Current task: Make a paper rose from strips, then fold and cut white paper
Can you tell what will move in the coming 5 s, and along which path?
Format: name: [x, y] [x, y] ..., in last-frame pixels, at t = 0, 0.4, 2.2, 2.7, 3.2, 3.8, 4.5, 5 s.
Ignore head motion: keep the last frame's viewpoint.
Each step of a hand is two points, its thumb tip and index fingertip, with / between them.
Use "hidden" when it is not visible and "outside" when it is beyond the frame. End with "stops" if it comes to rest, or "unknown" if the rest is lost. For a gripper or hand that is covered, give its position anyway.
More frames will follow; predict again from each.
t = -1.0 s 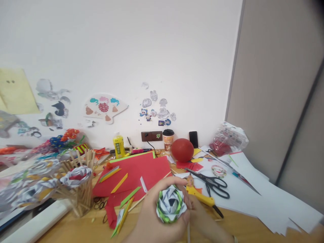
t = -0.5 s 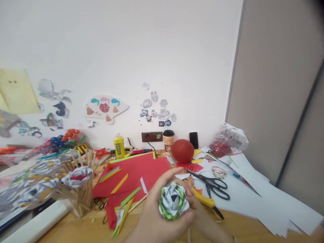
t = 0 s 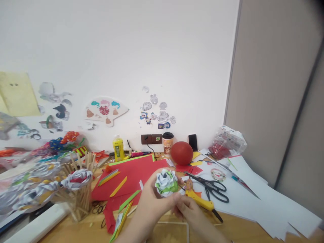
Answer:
white and green paper rose on a wooden stick: [167, 183] [167, 183] [176, 204] [186, 218] [172, 201] [166, 167] [165, 164] [156, 159]
left hand: [182, 192]/[174, 174] [183, 194]/[174, 174] [191, 229]/[186, 190] outside/[195, 202] [184, 220]/[183, 187] [163, 173]/[170, 171] [166, 168]/[168, 168] [164, 164]/[161, 161]
right hand: [179, 198]/[174, 218] [178, 198]/[173, 216] [176, 206]/[169, 211] unknown

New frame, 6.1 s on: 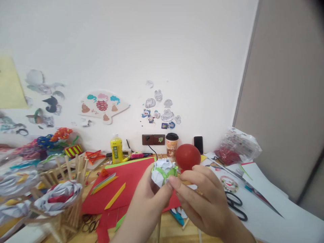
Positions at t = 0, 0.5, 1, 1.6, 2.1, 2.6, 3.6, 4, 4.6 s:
white and green paper rose on a wooden stick: [165, 173] [166, 172] [167, 172] [169, 171] stops
left hand: [178, 179]/[172, 171] [170, 177]/[172, 177] [175, 175]/[173, 179] [170, 172]/[172, 170] [171, 176]/[167, 160] [170, 178]/[165, 160] [173, 178]/[165, 157] [171, 177]/[163, 157] [165, 178]/[163, 160]
right hand: [185, 192]/[170, 179] [182, 191]/[173, 172] [184, 184]/[175, 176] [189, 181]/[180, 174] [184, 182]/[175, 174] [184, 185]/[174, 179] [182, 180]/[178, 183] [183, 185]/[175, 182] [189, 189]/[179, 176]

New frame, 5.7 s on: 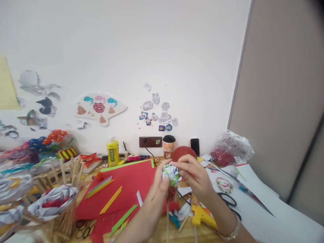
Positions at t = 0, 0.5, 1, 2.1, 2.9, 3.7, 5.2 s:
white and green paper rose on a wooden stick: [172, 174] [170, 170] [168, 169] [168, 168] [174, 169] [175, 171] [173, 176]
right hand: [181, 172]/[171, 165] [184, 170]/[177, 169] [181, 179]/[171, 173] [185, 178]/[182, 155] [174, 176]/[173, 158] [177, 182]/[173, 157] [172, 191]/[170, 159]

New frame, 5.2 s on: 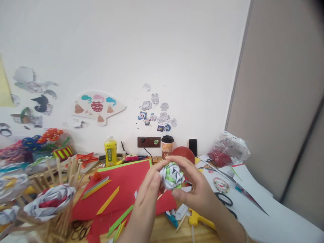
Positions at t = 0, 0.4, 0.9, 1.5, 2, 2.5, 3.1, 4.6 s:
white and green paper rose on a wooden stick: [172, 175] [174, 167] [154, 161] [143, 163] [137, 163] [131, 166] [127, 170] [149, 204]
left hand: [159, 169]/[168, 161] [166, 168]/[167, 161] [156, 160]/[159, 158] [151, 163]/[146, 149] [146, 160]/[139, 149] [140, 170]/[134, 145] [135, 173]/[131, 143] [167, 211]/[151, 157]
right hand: [172, 191]/[170, 159] [177, 163]/[173, 157] [160, 190]/[164, 165] [156, 197]/[148, 193] [168, 192]/[154, 173] [159, 194]/[148, 182] [156, 199]/[147, 189] [156, 215]/[141, 227]

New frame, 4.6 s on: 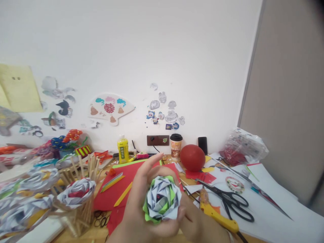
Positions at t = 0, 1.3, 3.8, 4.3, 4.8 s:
white and green paper rose on a wooden stick: [162, 199] [160, 185] [178, 216] [177, 193] [176, 180]
left hand: [179, 206]/[162, 154] [172, 232]/[155, 144] [205, 235]/[177, 153] outside/[168, 149] [180, 211]/[175, 158]
right hand: [169, 209]/[154, 219] [174, 200]/[178, 220] unknown

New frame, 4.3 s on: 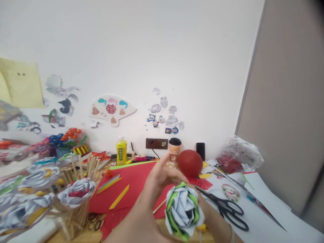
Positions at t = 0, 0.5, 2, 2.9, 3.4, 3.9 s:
white and green paper rose on a wooden stick: [176, 197] [176, 184] [183, 189] [182, 190] [182, 193] [183, 195]
left hand: outside/[171, 153] [180, 213]/[176, 162] [186, 205]/[190, 176] [183, 201]/[189, 175] [183, 203]/[191, 178] [180, 208]/[191, 181]

